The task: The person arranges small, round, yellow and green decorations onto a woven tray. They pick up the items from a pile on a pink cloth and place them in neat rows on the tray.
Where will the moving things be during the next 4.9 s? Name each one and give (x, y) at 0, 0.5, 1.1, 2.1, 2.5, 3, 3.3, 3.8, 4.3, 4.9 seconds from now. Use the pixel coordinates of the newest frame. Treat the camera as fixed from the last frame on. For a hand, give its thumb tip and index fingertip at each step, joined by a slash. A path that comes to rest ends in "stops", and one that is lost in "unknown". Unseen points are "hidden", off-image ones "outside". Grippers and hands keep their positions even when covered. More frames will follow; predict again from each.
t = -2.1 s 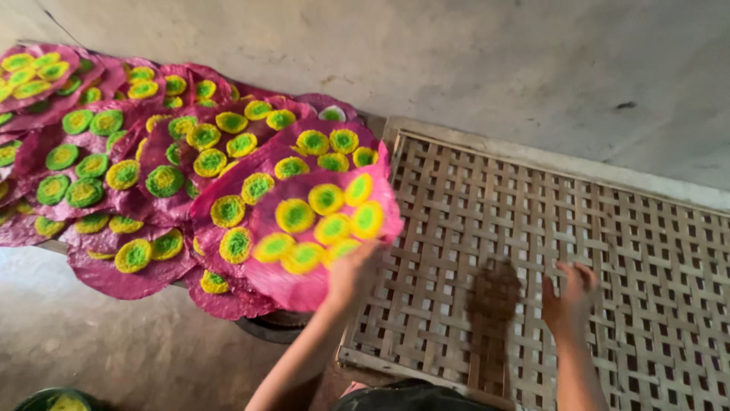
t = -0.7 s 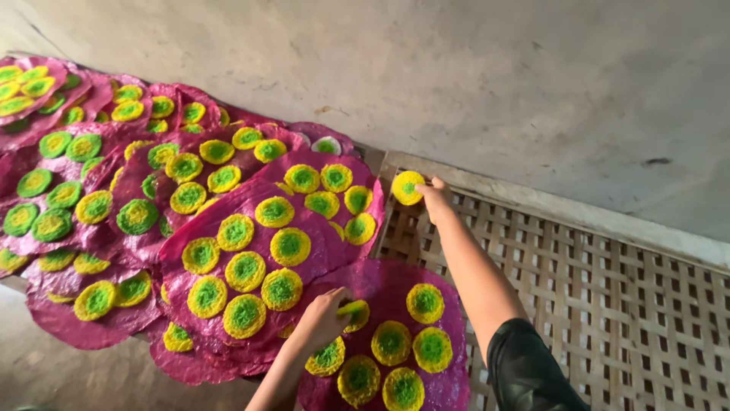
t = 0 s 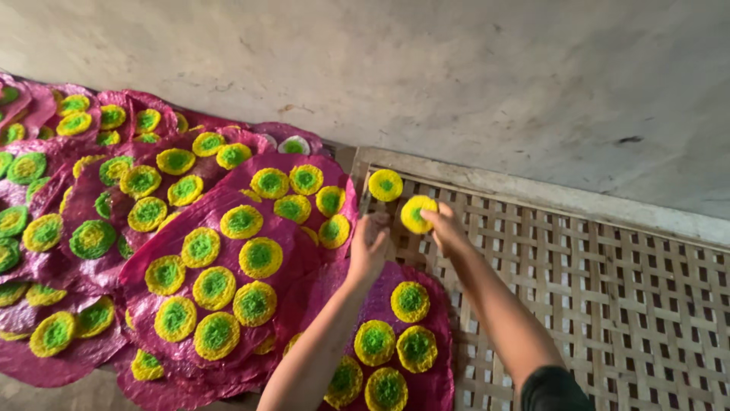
yellow and green disc: (419, 213) (409, 188) (412, 196) stops
yellow and green disc: (409, 301) (407, 300) (458, 244) (440, 205) stops
yellow and green disc: (416, 348) (416, 348) (416, 348) (497, 262) (461, 210) (468, 211) stops
yellow and green disc: (374, 342) (374, 342) (374, 342) (374, 342) (374, 342) (380, 342) (397, 363) (406, 392) (438, 392) (410, 256)
yellow and green disc: (293, 346) (293, 346) (293, 346) (293, 346) (293, 346) (293, 346) (293, 346) (293, 346) (311, 340) (321, 369)
left hand: (387, 229)/(385, 218) (396, 304)/(389, 284) (435, 335)/(434, 303) (476, 262)/(477, 247) (447, 287)/(441, 265) (371, 346)/(370, 308) (391, 351)/(383, 342) (378, 390)/(367, 363) (319, 350)/(315, 321) (315, 364)/(323, 350)
right hand: (423, 210)/(421, 203) (411, 189)/(422, 169) (466, 245)/(462, 237) (494, 260)/(486, 249) (466, 212)/(468, 201) (448, 267)/(456, 250) (424, 379)/(423, 367) (420, 374)/(416, 364) (443, 388)/(447, 372) (417, 255)/(418, 241)

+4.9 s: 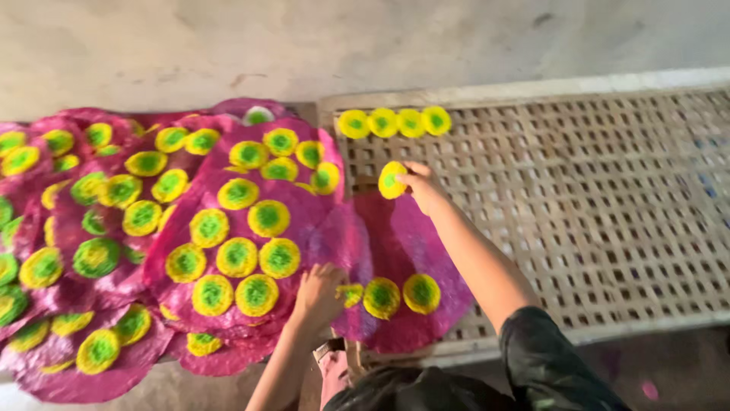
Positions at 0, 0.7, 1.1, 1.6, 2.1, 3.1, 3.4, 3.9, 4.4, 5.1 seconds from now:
yellow and green disc: (394, 179) (350, 150) stops
yellow and green disc: (348, 295) (303, 237) (385, 173) (379, 152) stops
yellow and green disc: (381, 298) (381, 298) (381, 298) (372, 308) (416, 310) (409, 149) stops
yellow and green disc: (421, 293) (421, 293) (421, 293) (421, 293) (421, 293) (421, 293) (424, 280) (462, 197) (433, 149) (437, 148)
left hand: (341, 293)/(344, 279) (310, 241)/(304, 230) (381, 273)/(375, 245) (360, 310)/(359, 292) (409, 300)/(404, 288) (367, 305)/(368, 284) (383, 294)/(371, 270) (389, 293)/(377, 270) (386, 294)/(374, 271) (390, 294)/(382, 273)
right hand: (400, 177)/(396, 167) (347, 176)/(349, 168) (392, 171)/(391, 168) (385, 155)/(391, 144) (422, 298)/(412, 293) (412, 176)/(412, 166) (421, 299)/(422, 276) (469, 189)/(463, 188) (436, 143)/(438, 132) (439, 255)/(446, 245)

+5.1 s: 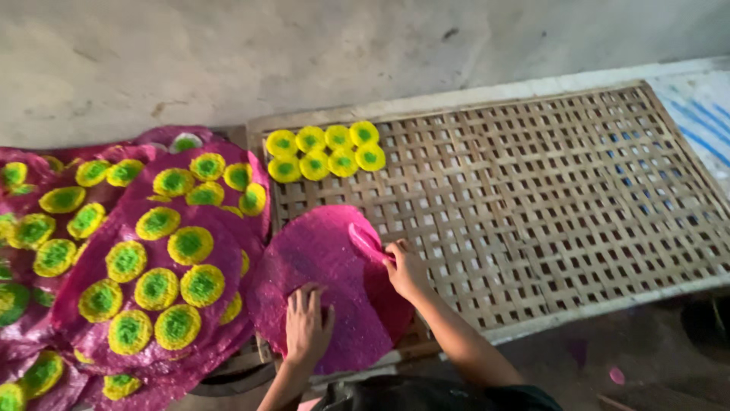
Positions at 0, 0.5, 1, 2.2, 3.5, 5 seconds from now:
round pink plastic sheet: (333, 290) (522, 204) stops
pink plastic sheet with a straight edge: (154, 283) (154, 283) (177, 273) (161, 266) (368, 288) (368, 288)
pink plastic sheet with yellow-green discs: hidden (234, 293) (255, 306) (203, 337) (411, 361) (411, 361)
yellow and green disc: (157, 223) (157, 223) (185, 208) (188, 205) (363, 235) (290, 192)
yellow and green disc: (125, 261) (125, 261) (145, 251) (157, 242) (344, 267) (349, 260)
yellow and green disc: (189, 244) (189, 244) (217, 230) (209, 237) hidden (377, 245)
yellow and green disc: (156, 289) (156, 289) (182, 275) (175, 276) (374, 291) (374, 291)
yellow and green disc: (100, 300) (100, 300) (118, 293) (108, 278) (325, 298) (325, 298)
yellow and green disc: (202, 284) (202, 284) (232, 268) (211, 284) (414, 291) (414, 291)
yellow and green disc: (177, 326) (177, 326) (207, 310) (183, 321) (400, 326) (400, 326)
yellow and green disc: (130, 331) (130, 331) (154, 318) (133, 316) (356, 328) (356, 328)
left hand: (330, 307)/(321, 287) (228, 348)/(209, 336) (136, 328)/(103, 335) (134, 299)/(129, 288) (288, 313)/(272, 302) (344, 272)/(343, 244)
right hand: (386, 261)/(392, 250) (576, 203)/(591, 189) (278, 233)/(277, 221) (238, 223)/(242, 220) (376, 255)/(373, 240) (365, 275)/(360, 261)

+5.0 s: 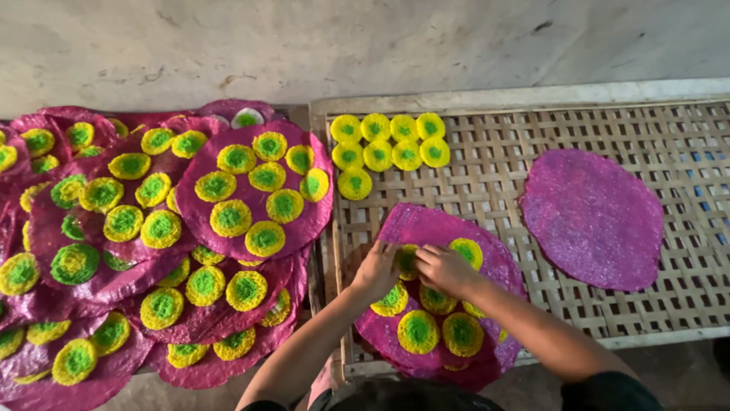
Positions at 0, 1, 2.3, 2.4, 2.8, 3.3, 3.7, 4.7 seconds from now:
yellow and green disc: (406, 261) (383, 184) stops
yellow and green disc: (464, 255) (464, 255) (413, 184) (414, 185) (407, 185) stops
yellow and green disc: (438, 297) (438, 297) (431, 285) (416, 270) (413, 226) (437, 182) stops
yellow and green disc: (389, 299) (389, 299) (389, 299) (389, 299) (389, 299) (390, 299) (391, 307) (353, 242)
left hand: (397, 272)/(397, 243) (385, 216)/(377, 202) (430, 281)/(425, 268) (417, 265)/(410, 255) (424, 237)/(411, 223) (383, 299)/(383, 272) (382, 312)/(385, 298) (330, 312)/(321, 292)
right hand: (421, 278)/(418, 263) (394, 189)/(400, 164) (415, 181)/(422, 166) (416, 182)/(424, 166) (422, 219)/(415, 216) (440, 179)/(446, 165) (418, 237)/(418, 234) (358, 258)/(358, 251)

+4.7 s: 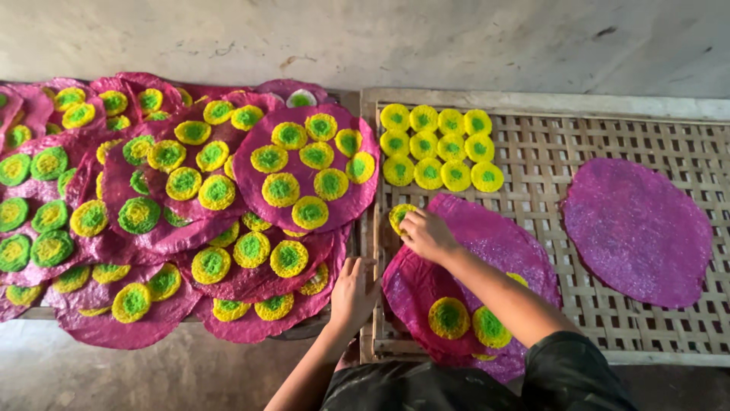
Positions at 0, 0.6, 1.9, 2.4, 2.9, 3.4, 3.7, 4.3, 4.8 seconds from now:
pink plastic sheet with a straight edge: (470, 283) (470, 283) (470, 283) (467, 275) (469, 268) (607, 251) (590, 251) (550, 256) (550, 256)
pink plastic sheet with yellow-green discs: (500, 366) (500, 366) (500, 366) (496, 363) (489, 353) (636, 332) (659, 329) (645, 275) (645, 275)
yellow and green disc: (403, 219) (398, 200) (405, 189) stops
yellow and green disc: (516, 282) hidden (509, 271) (551, 291) (554, 282) (718, 269) (670, 266) (447, 245) (402, 215)
yellow and green disc: (492, 326) (492, 326) (492, 326) (485, 320) (486, 310) (634, 294) (634, 298) (608, 292) (608, 292)
yellow and green disc: (448, 317) (448, 317) (448, 317) (439, 313) (442, 301) (585, 281) (586, 298) (568, 312) (556, 312)
left hand: (379, 281)/(372, 261) (377, 279)/(371, 265) (407, 292)/(387, 267) (412, 289)/(396, 270) (419, 279)/(403, 253) (537, 260)/(526, 231) (529, 286)/(509, 265) (436, 252)/(428, 248) (394, 218)/(382, 204)
right hand: (404, 237)/(405, 230) (405, 194)/(408, 181) (510, 279)/(515, 271) (538, 268)/(552, 261) (538, 262)/(542, 258) (689, 250)/(697, 238) (652, 258)/(642, 238) (452, 238)/(442, 223) (411, 208)/(414, 187)

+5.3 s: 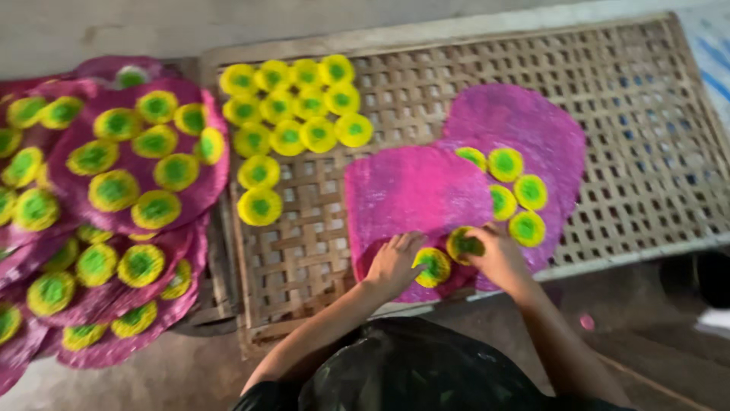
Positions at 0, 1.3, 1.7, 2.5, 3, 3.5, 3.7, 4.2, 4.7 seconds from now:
pink plastic sheet with a straight edge: (419, 215) (419, 215) (419, 215) (419, 215) (418, 221) (649, 126) (622, 130) stops
yellow and green disc: (464, 244) (266, 234) stops
yellow and green disc: (430, 267) (247, 303) (267, 263) (269, 269) stops
yellow and green disc: hidden hidden hidden hidden hidden (461, 226) (458, 228) (453, 248) (328, 290)
left hand: (425, 268)/(426, 241) (245, 307)/(236, 302) (263, 272)/(246, 264) (257, 275)/(241, 257) (354, 247)/(335, 228) (440, 225)/(432, 206) (452, 230)/(444, 215) (466, 267)/(451, 244) (319, 302)/(311, 296)
right hand: (464, 255)/(468, 233) (274, 230)/(268, 215) (281, 234)/(276, 239) (310, 240)/(308, 217) (464, 160)/(469, 157) (667, 179)/(677, 181) (628, 192)/(650, 191) (459, 242)/(449, 240) (336, 284)/(327, 275)

